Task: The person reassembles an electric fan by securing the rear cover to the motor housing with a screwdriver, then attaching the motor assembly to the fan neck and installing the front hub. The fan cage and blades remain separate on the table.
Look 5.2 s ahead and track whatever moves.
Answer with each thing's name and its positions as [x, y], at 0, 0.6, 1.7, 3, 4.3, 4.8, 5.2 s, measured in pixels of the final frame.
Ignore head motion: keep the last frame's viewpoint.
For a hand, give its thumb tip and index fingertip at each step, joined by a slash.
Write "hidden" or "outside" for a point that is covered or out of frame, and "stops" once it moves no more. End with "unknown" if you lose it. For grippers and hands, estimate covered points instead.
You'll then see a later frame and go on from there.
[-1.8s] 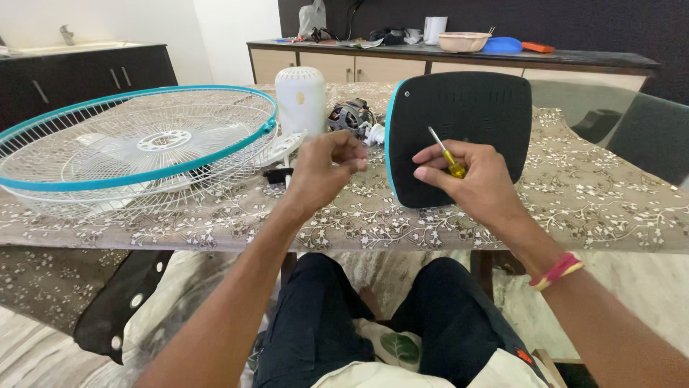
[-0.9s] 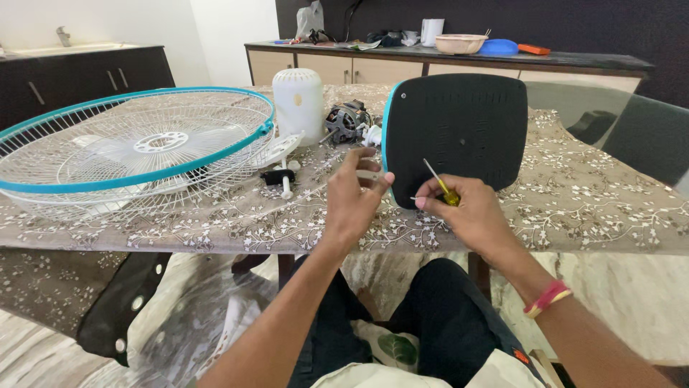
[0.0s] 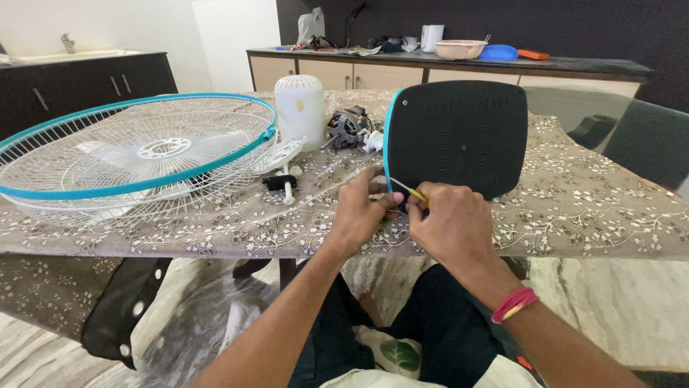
yellow-handled screwdriver: [416, 194] [412, 185] [403, 189] [406, 189] [404, 182] [414, 174] [401, 182]
left hand: [400, 196]/[388, 170] [398, 181]/[390, 155] [391, 182]/[386, 158] stops
right hand: [410, 202]/[419, 201] [406, 194]/[419, 199] [401, 188]/[409, 192] [401, 191]/[407, 185] [398, 189]/[409, 189] [401, 187]/[411, 190] [396, 195]/[408, 194]

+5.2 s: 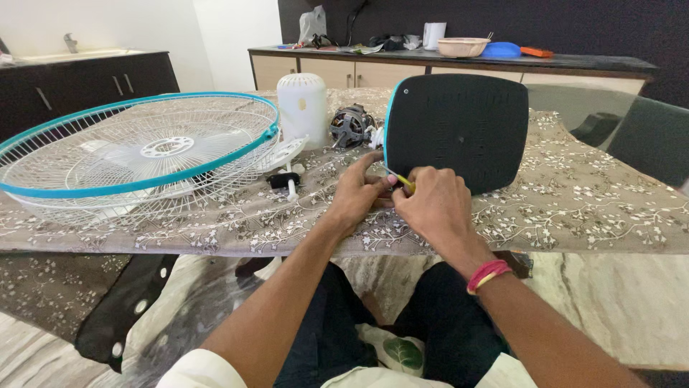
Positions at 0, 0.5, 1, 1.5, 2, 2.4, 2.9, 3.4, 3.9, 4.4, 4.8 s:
yellow-handled screwdriver: [404, 180] [414, 168] [444, 195] [432, 198] [430, 205] [423, 199] [423, 199] [422, 206] [459, 192] [462, 170] [461, 168]
left hand: [392, 177]/[388, 156] [391, 181]/[385, 152] [393, 179]/[392, 163] [395, 180]/[391, 162] [399, 182]/[394, 168] [399, 184]/[396, 173] [400, 185]/[393, 168] [399, 185]/[395, 170] [350, 167]/[349, 155] [294, 173]/[296, 174] [415, 153]/[418, 156]
right hand: [398, 193]/[410, 191] [402, 185]/[407, 191] [447, 208]/[451, 196] [437, 199]/[439, 195] [423, 210]/[440, 205] [427, 196]/[438, 204] [421, 202]/[439, 211] [429, 203]/[424, 224] [449, 191]/[445, 205] [445, 178]/[448, 190] [429, 171]/[433, 149]

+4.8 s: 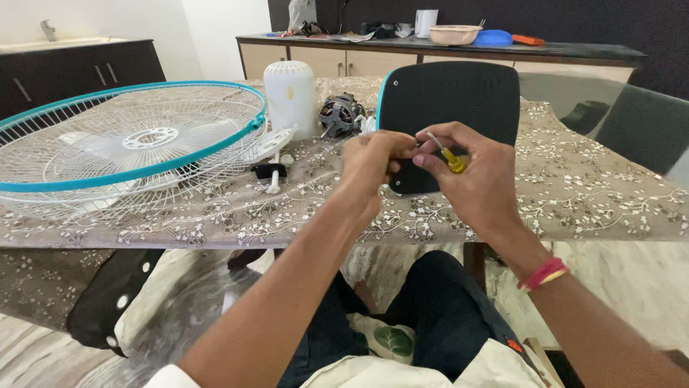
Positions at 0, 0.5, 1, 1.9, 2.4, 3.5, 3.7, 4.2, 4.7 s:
yellow-handled screwdriver: [449, 156] [505, 138] [532, 156] [507, 146] [498, 142] [498, 161] [491, 158] [481, 165] [489, 162]
black and teal fan base: [449, 125] [449, 125] [450, 125] [398, 106] [406, 113] [411, 120] [411, 119] [415, 124] [416, 124]
small silver screw: [416, 148] [467, 137] [503, 165] [478, 144] hidden [476, 160] hidden hidden hidden
left hand: [403, 141]/[407, 145] [418, 148]/[413, 147] [406, 159]/[387, 152] [343, 145]/[342, 152] [350, 149]/[346, 152] [353, 149]/[345, 151] [355, 148]/[347, 150] [357, 154]/[349, 153] [359, 152]/[346, 150]
right hand: [417, 160]/[421, 137] [475, 142]/[482, 141] [508, 167]/[513, 165] [479, 141]/[486, 145] [475, 149]/[492, 160] [476, 164]/[484, 158] [479, 159]/[488, 157] [478, 174]/[485, 173] [480, 163]/[486, 163]

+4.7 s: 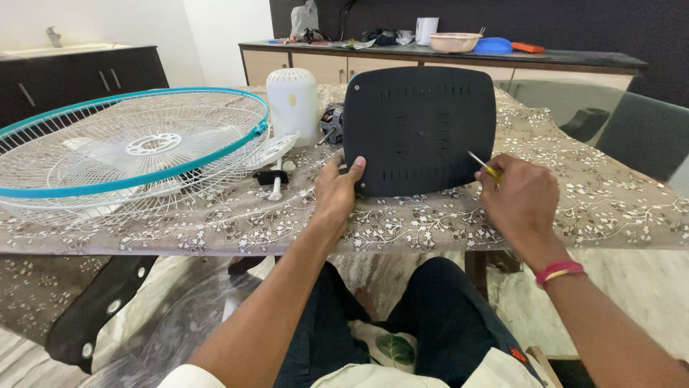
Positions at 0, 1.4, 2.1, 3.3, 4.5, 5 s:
yellow-handled screwdriver: [491, 170] [487, 166] [488, 168] [546, 186] [538, 183] [522, 179]
black and teal fan base: [419, 131] [417, 128] [417, 126] [452, 134] [446, 135] [445, 135]
left hand: [362, 159]/[349, 156] [360, 157]/[352, 157] [362, 157]/[357, 160] [420, 181]/[388, 157] [418, 190]/[390, 152] [419, 190]/[393, 151]
right hand: [482, 170]/[488, 171] [482, 160]/[492, 167] [484, 169]/[488, 165] [543, 192]/[550, 182] [537, 182]/[544, 184] [528, 185]/[537, 194]

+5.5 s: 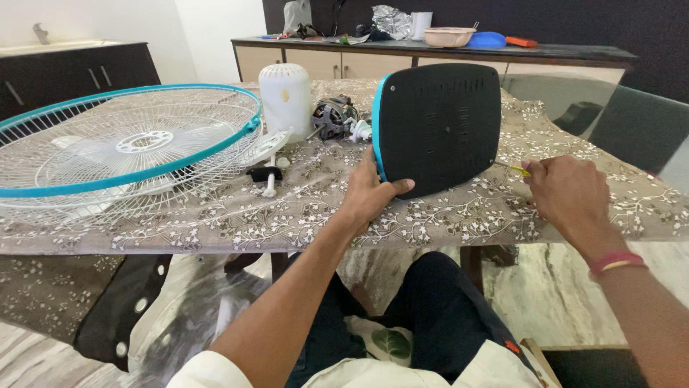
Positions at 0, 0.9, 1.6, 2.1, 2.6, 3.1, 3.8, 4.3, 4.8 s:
yellow-handled screwdriver: [522, 171] [514, 169] [514, 175] [499, 153] [488, 139] [455, 123] [561, 60] [525, 61] [514, 57]
small silver screw: hidden hidden hidden hidden hidden [428, 131] [514, 80] [492, 73] [492, 73]
left hand: [413, 186]/[386, 145] [406, 192]/[382, 141] [409, 187]/[375, 150] [278, 162]/[279, 158] [341, 124]/[335, 125] [425, 121]/[416, 130] [392, 145]/[363, 118] [405, 172]/[374, 138] [403, 175]/[368, 138]
right hand: [524, 170]/[537, 190] [516, 164]/[539, 184] [515, 156]/[524, 189] [484, 163]/[502, 170] [466, 151]/[470, 134] [431, 130]/[437, 109] [521, 75]/[519, 69] [501, 76]/[499, 73] [500, 74]/[500, 68]

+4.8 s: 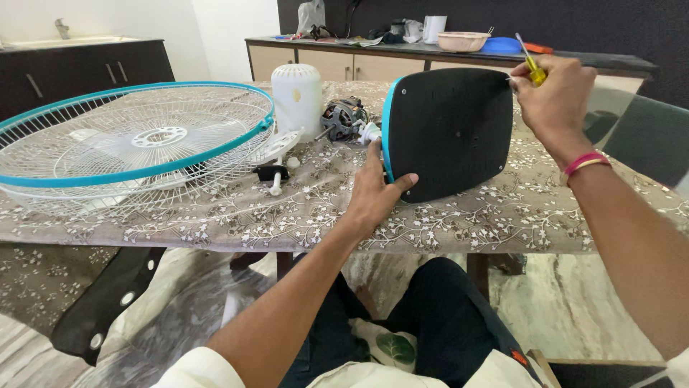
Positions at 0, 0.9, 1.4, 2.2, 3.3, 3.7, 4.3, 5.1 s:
yellow-handled screwdriver: [531, 64] [535, 62] [527, 68] [519, 72] [560, 83] [547, 83] [559, 80] [546, 79]
right hand: [516, 80]/[516, 74] [520, 65]/[517, 92] [517, 77]/[524, 93] [507, 78]/[515, 93] [561, 85]/[569, 85] [557, 79]/[572, 83] [548, 81]/[568, 70] [540, 83]/[564, 80]

